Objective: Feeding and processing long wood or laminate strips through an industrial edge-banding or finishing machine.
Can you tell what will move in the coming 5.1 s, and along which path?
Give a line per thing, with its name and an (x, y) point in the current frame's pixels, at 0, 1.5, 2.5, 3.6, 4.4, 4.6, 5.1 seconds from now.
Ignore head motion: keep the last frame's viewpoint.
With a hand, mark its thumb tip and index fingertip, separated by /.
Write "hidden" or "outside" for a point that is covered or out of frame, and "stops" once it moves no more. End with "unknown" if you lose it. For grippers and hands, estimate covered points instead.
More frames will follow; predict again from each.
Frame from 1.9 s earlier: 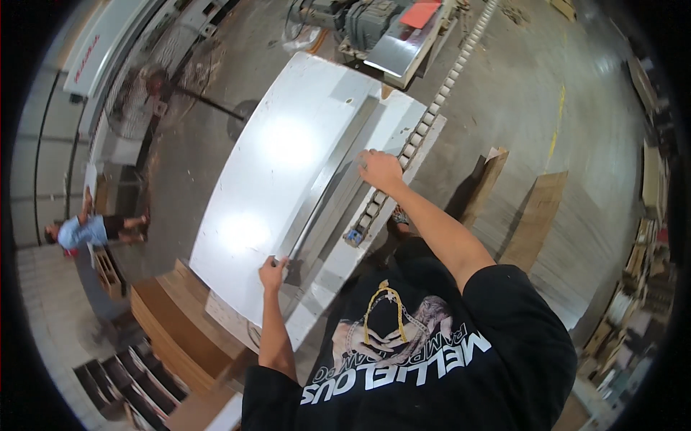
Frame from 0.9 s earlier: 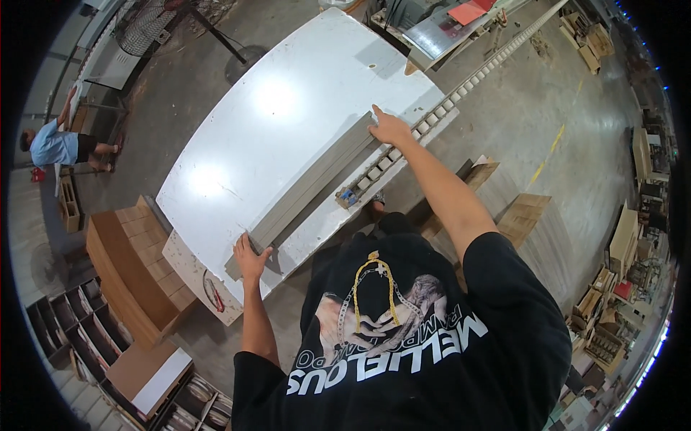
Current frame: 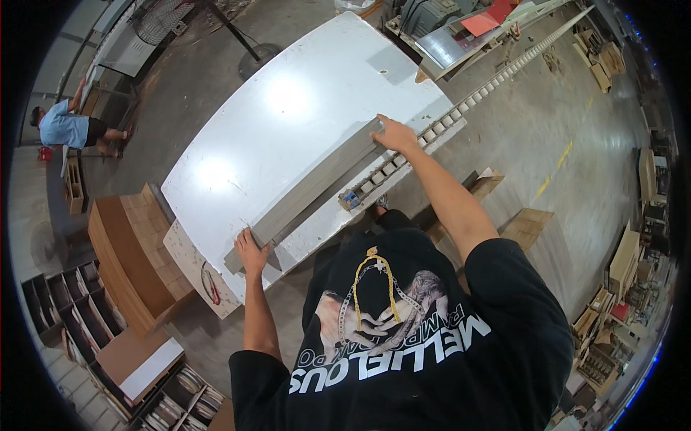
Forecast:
stack of grey laminate strips: (310, 190) (301, 195) (307, 188) (320, 177) (309, 196) (301, 195) (301, 197)
grey laminate strip: hidden (431, 51) (431, 51) (323, 123) (275, 191) (280, 188) (289, 184)
left hand: (268, 246)/(247, 228) (232, 256)/(226, 258) (351, 139)/(339, 124) (256, 198)/(244, 208) (238, 242)/(239, 241) (234, 244)/(235, 243) (231, 245)/(231, 246)
right hand: (373, 135)/(381, 114) (373, 139)/(380, 119) (371, 138)/(378, 123) (374, 138)/(378, 123) (367, 150)/(375, 131) (368, 146)/(380, 120) (364, 136)/(374, 107)

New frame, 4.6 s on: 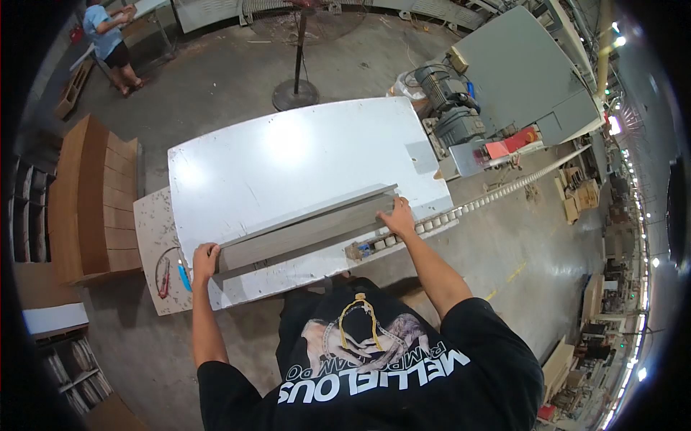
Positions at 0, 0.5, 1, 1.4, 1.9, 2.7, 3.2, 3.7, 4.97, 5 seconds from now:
stack of grey laminate strips: (308, 231) (305, 233) (306, 230) (309, 228) (310, 227) (324, 227) (324, 227) (324, 227) (317, 228) (316, 230)
grey laminate strip: hidden hidden hidden hidden (475, 158) (475, 158) (475, 158) (490, 162) (329, 198) (328, 200)
left hand: (218, 247)/(217, 247) (209, 247)/(206, 247) (201, 248)/(195, 248) (196, 249)/(193, 248) (196, 249)/(191, 248) (220, 215)/(212, 211) (284, 199)/(276, 188) (422, 175)/(419, 157) (230, 232)/(223, 229) (229, 233)/(222, 230)
right hand: (379, 213)/(396, 196) (377, 204)/(392, 183) (378, 203)/(390, 190) (379, 203)/(389, 191) (378, 203)/(388, 191) (488, 279)/(491, 278) (520, 258)/(522, 259) (479, 243)/(488, 241) (387, 225)/(391, 213) (388, 222)/(393, 209)

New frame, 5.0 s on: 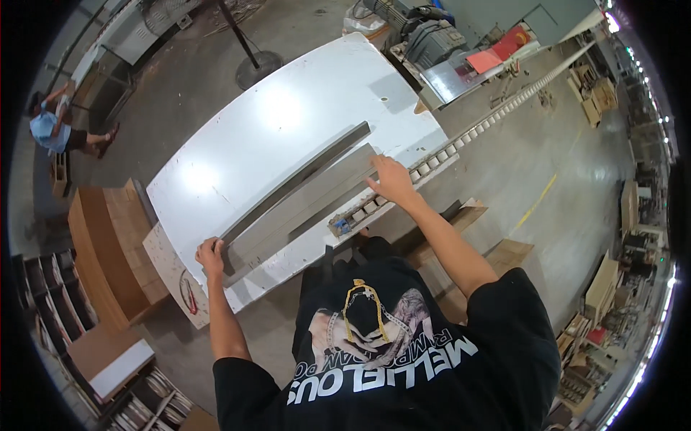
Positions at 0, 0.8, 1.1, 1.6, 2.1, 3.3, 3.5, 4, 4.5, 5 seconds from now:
stack of grey laminate strips: (300, 210) (302, 205) (300, 210) (294, 209) (296, 211) (292, 218) (290, 220) (281, 212) (190, 155) (389, 188)
grey laminate strip: (294, 181) (293, 190) (291, 195) hidden hidden hidden hidden hidden hidden hidden
left hand: (222, 241)/(217, 240) (223, 245)/(223, 243) (222, 250)/(219, 247) (210, 264)/(205, 265) (214, 266)/(208, 267) (203, 277)/(203, 277) (224, 279)/(226, 277) (293, 279)/(285, 271) (256, 266)/(260, 249) (239, 277)/(260, 264)
right hand: (365, 184)/(368, 167) (362, 154)/(377, 131) (369, 152)/(387, 140) (372, 129)/(372, 137) (370, 134)/(373, 138) (293, 203)/(283, 166) (284, 243)/(256, 209) (273, 237)/(250, 209) (186, 216)/(191, 150) (411, 234)/(415, 205)

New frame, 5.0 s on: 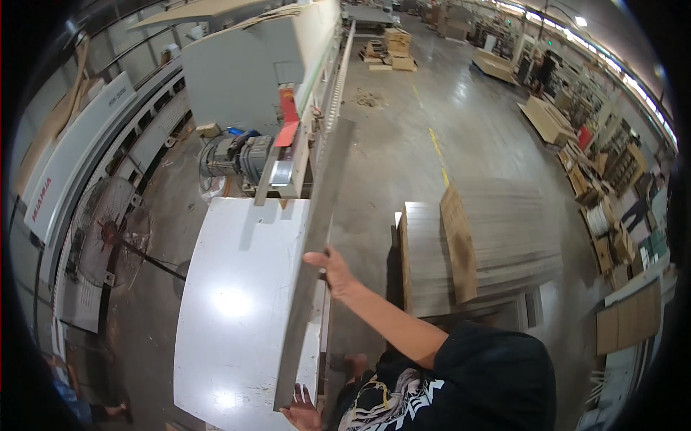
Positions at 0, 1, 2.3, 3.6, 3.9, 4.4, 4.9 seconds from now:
stack of grey laminate strips: (311, 264) (502, 362) (462, 333) (467, 314) (474, 311) (494, 312) (494, 272)
left hand: (282, 409)/(291, 391) (414, 380)/(407, 371) (398, 349)/(392, 348) (408, 320)/(397, 311) (405, 328)/(407, 316) (410, 327)/(415, 315) (451, 277)/(446, 265)
right hand: (306, 258)/(307, 247) (537, 356)/(526, 351) (485, 320)/(473, 324) (478, 315)/(481, 316) (489, 315)/(490, 304) (520, 307)/(519, 296) (532, 265)/(542, 261)

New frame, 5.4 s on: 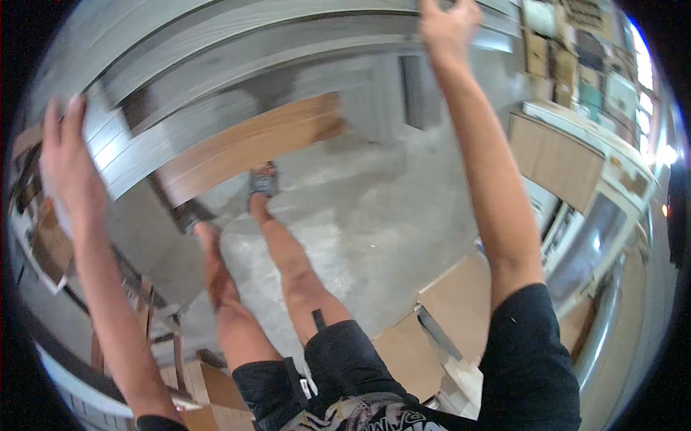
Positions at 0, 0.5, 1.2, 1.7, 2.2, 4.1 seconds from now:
stack of grey laminate strips: (248, 16) (272, 24) (219, 118) (239, 111) (229, 117) hidden
left hand: (75, 105)/(67, 96) (122, 54)/(101, 41) (117, 176)/(113, 178) (113, 170)/(116, 176) (97, 178)/(116, 168) (226, 291)/(230, 288)
right hand: outside/(465, 0) outside/(470, 5) (335, 110)/(328, 114) (265, 96)/(272, 96) (271, 103)/(272, 112) (264, 179)/(252, 156)

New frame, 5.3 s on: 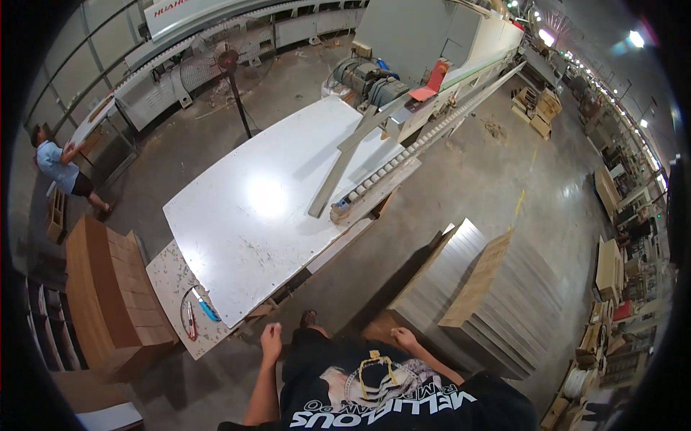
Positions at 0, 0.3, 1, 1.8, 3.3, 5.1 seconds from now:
grey laminate strip: (340, 162) (340, 162) (340, 162) (345, 158) (295, 188) (325, 175)
grey laminate strip: (380, 117) (380, 117) (380, 113) (353, 151) (311, 193) (337, 184)
left hand: (278, 325)/(279, 328) (278, 271)/(279, 273) (359, 139)/(347, 125) (324, 208)/(313, 200) (262, 272)/(250, 259) (261, 267)/(254, 241)
right hand: (391, 330)/(391, 335) (375, 301)/(375, 298) (365, 177)/(365, 173) (364, 177)/(365, 177) (296, 191)/(296, 189) (305, 186)/(312, 180)

